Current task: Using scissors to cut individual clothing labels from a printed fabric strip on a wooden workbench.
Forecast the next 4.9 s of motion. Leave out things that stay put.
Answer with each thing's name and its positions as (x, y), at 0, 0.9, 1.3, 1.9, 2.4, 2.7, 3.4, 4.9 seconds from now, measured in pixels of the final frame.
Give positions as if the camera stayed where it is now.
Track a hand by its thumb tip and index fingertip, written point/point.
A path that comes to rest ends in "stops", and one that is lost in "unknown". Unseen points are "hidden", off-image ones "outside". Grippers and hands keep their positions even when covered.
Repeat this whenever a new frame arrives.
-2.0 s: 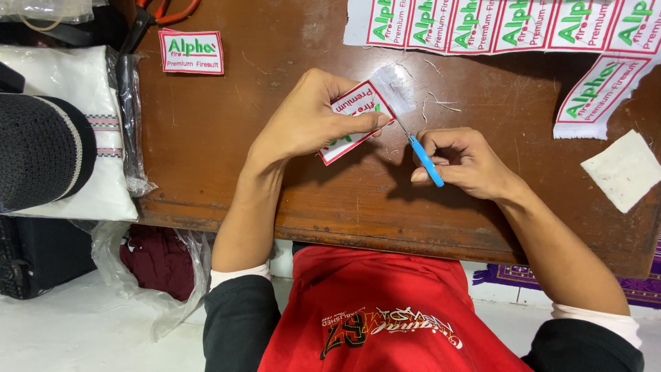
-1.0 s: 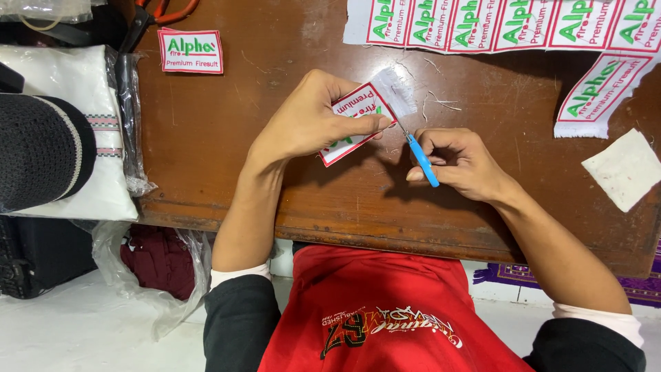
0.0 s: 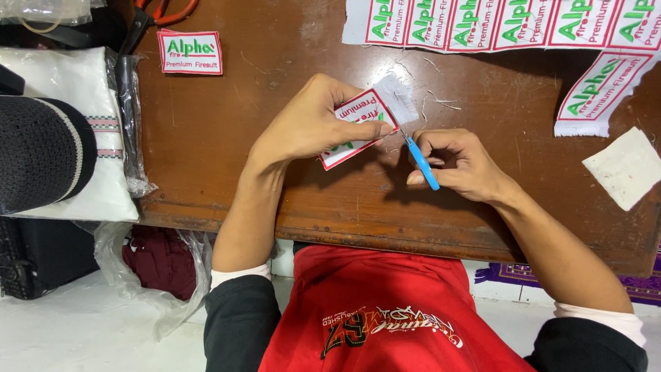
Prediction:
red-bordered Alpha clothing label: (355, 129) (361, 122) (363, 126) (365, 129) (367, 124) (370, 126) (370, 131) (375, 132)
left hand: (387, 136)/(379, 138) (380, 119)/(381, 118) (384, 125)/(386, 122) (388, 129)/(389, 127) (387, 120)/(388, 115) (391, 117)/(390, 114) (395, 120)/(394, 118) (396, 115)/(398, 109)

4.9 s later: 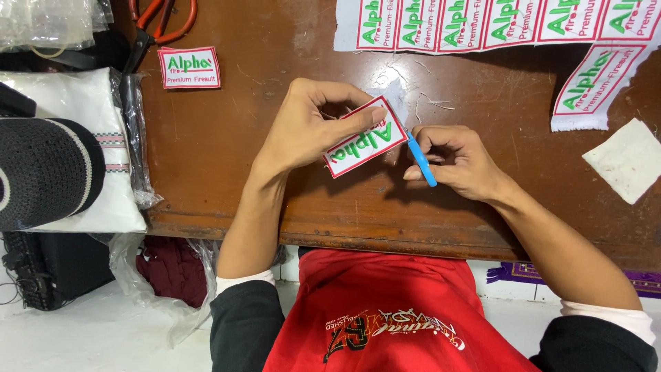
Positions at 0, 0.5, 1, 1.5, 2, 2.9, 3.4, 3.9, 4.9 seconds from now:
red-bordered Alpha clothing label: (364, 135) (364, 137) (367, 140) (369, 142) (371, 144) (371, 143) (370, 147) stops
left hand: (383, 118)/(384, 112) (387, 119)/(391, 112) (388, 122)/(392, 115) (390, 127)/(394, 120) (392, 129)/(395, 123) (387, 120)/(391, 113) (389, 127)/(391, 119) stops

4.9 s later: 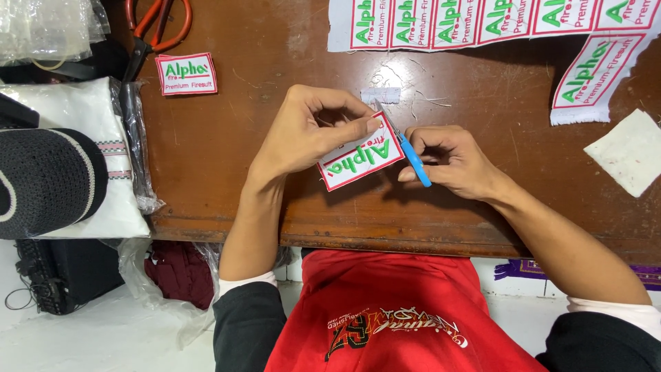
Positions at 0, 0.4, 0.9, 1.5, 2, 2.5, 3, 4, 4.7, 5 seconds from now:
blue-handled scissors: (406, 145) (407, 148) (406, 148) (406, 148) (409, 137) (417, 120) (462, 91) (429, 130) (418, 142) (416, 144)
red-bordered Alpha clothing label: (359, 150) (360, 152) (359, 153) (360, 153) (356, 150) (354, 126) (390, 101) (349, 115) (340, 121) (339, 118)
left hand: (377, 131)/(381, 123) (377, 132)/(382, 126) (378, 133)/(383, 126) (379, 133)/(382, 128) (373, 128)/(378, 124) (364, 111)/(365, 93) (405, 119)/(392, 113) (384, 114)/(374, 105) (373, 124)/(366, 117) (375, 120)/(367, 127)
right hand: (398, 176)/(421, 174) (399, 177)/(419, 173) (397, 177)/(419, 172) (397, 176)/(420, 170) (405, 170)/(424, 169) (407, 157)/(424, 158) (434, 125)/(456, 120) (417, 163)/(433, 153) (415, 185)/(428, 172) (416, 186)/(432, 176)

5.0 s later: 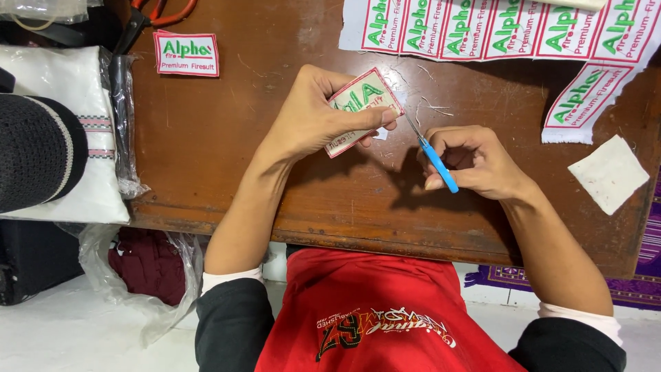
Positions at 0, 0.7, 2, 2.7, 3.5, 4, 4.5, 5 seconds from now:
red-bordered Alpha clothing label: (358, 113) (359, 113) (357, 109) (361, 111) (363, 113) (367, 116) (369, 110) (372, 117)
left hand: (395, 118)/(385, 125) (395, 114)/(384, 123) (392, 119)/(383, 113) (395, 125)/(387, 118) (402, 124)/(393, 118) (405, 127)/(395, 121) (404, 111)/(396, 110) (403, 120)/(394, 118)
right hand: (424, 187)/(439, 179) (419, 182)/(446, 175) (415, 179)/(440, 178) stops

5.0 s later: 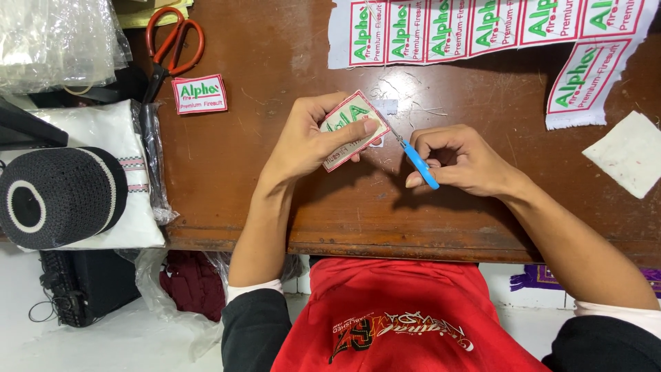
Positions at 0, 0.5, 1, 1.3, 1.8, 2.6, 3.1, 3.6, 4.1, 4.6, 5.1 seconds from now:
red-bordered Alpha clothing label: (348, 130) (350, 130) (348, 131) (350, 134) (351, 135) (356, 139) (355, 140) (353, 140) (357, 144) (356, 143) (360, 147)
left hand: (377, 129)/(370, 128) (377, 129)/(371, 127) (375, 130)/(369, 126) (377, 134)/(371, 130) (378, 136)/(372, 132) (373, 127)/(372, 123) (373, 132)/(372, 128) (373, 132)/(371, 128) (378, 135)/(375, 132) (375, 134)/(373, 130) (383, 140)/(381, 138)

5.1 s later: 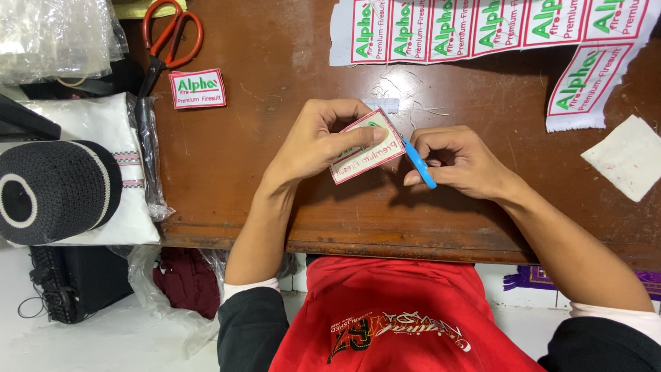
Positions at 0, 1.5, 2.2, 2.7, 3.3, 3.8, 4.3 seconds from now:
blue-handled scissors: (408, 148) (459, 93) (445, 109) (469, 91) (463, 91) (451, 99) (445, 103)
red-bordered Alpha clothing label: (364, 145) (386, 131) (385, 131) (381, 104) (354, 103) (351, 104) (371, 105)
left hand: (388, 138)/(385, 136) (397, 116)/(391, 97) (394, 118)/(393, 104) (376, 115)/(392, 91) (373, 129)/(388, 120) (368, 130)/(383, 121) (365, 109)/(376, 103)
right hand: (404, 178)/(426, 175) (432, 128)/(458, 124) (432, 144)/(455, 149) (446, 124)/(467, 114) (441, 121)/(461, 116) (429, 132)/(444, 129) (428, 136)/(439, 126)

